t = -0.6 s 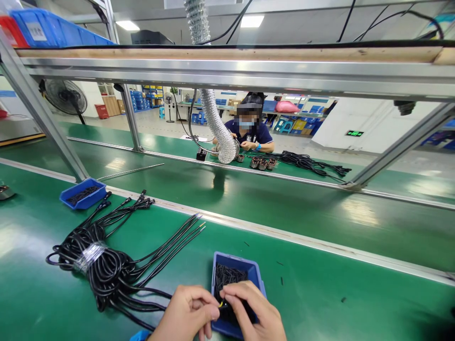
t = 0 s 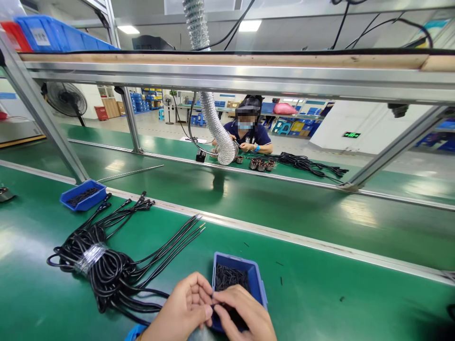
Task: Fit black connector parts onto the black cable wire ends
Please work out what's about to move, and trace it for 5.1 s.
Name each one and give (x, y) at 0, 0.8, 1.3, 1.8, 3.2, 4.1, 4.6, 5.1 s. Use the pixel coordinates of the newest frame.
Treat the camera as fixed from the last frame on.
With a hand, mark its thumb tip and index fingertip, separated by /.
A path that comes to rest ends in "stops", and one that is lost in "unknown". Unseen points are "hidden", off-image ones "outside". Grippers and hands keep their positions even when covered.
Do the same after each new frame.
black cable with stripped wire ends: (212, 306) (178, 318) hidden hidden hidden hidden hidden hidden
bunch of black cable ends: (178, 242) (187, 238) (221, 287) (220, 285) (222, 295) (216, 285) (219, 289) (219, 289)
left hand: (219, 310)/(209, 296) (177, 256)/(179, 247) (235, 289)/(228, 296) (233, 294)/(223, 291) (235, 303)/(227, 304) (228, 290)/(215, 294) (232, 297)/(215, 299) (233, 297)/(222, 293)
right hand: (218, 303)/(210, 297) (230, 290)/(224, 288) (226, 277)/(223, 283) (232, 287)/(222, 291) (237, 301)/(234, 314) (237, 287)/(228, 288) (248, 294)/(234, 286) (243, 304)/(226, 286)

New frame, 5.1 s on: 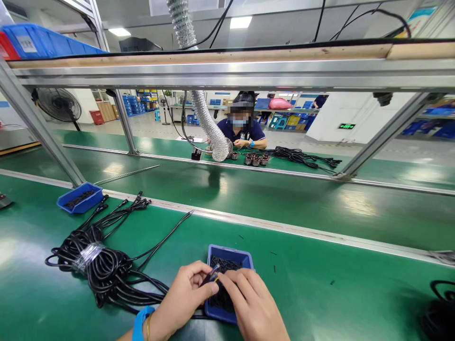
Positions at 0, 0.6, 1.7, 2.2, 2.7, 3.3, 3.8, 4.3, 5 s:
left hand: (224, 284)/(215, 282) (219, 283)/(209, 283) (224, 288)/(209, 288) (213, 291)/(208, 283) (218, 291)/(207, 283) (213, 282)/(208, 281) (214, 283)/(209, 284) (214, 283)/(209, 282) (218, 279)/(209, 284)
right hand: (233, 290)/(218, 275) (220, 281)/(217, 282) (231, 279)/(222, 277) (223, 290)/(218, 289) (215, 292)/(214, 299) (225, 280)/(219, 285) (230, 282)/(221, 279) (228, 282)/(220, 280) (233, 281)/(223, 272)

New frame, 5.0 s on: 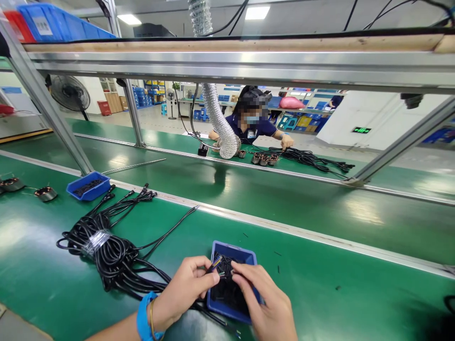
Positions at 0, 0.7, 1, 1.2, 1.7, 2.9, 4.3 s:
left hand: (224, 274)/(213, 278) (229, 277)/(214, 280) (226, 273)/(218, 275) (227, 280)/(215, 284) (228, 287)/(215, 289) (222, 279)/(217, 276) (223, 285)/(217, 283)
right hand: (239, 277)/(229, 268) (236, 288)/(222, 273) (234, 291)/(222, 269) (238, 278)/(232, 266) (231, 279)/(231, 261) (229, 273)/(226, 282) (242, 280)/(228, 275)

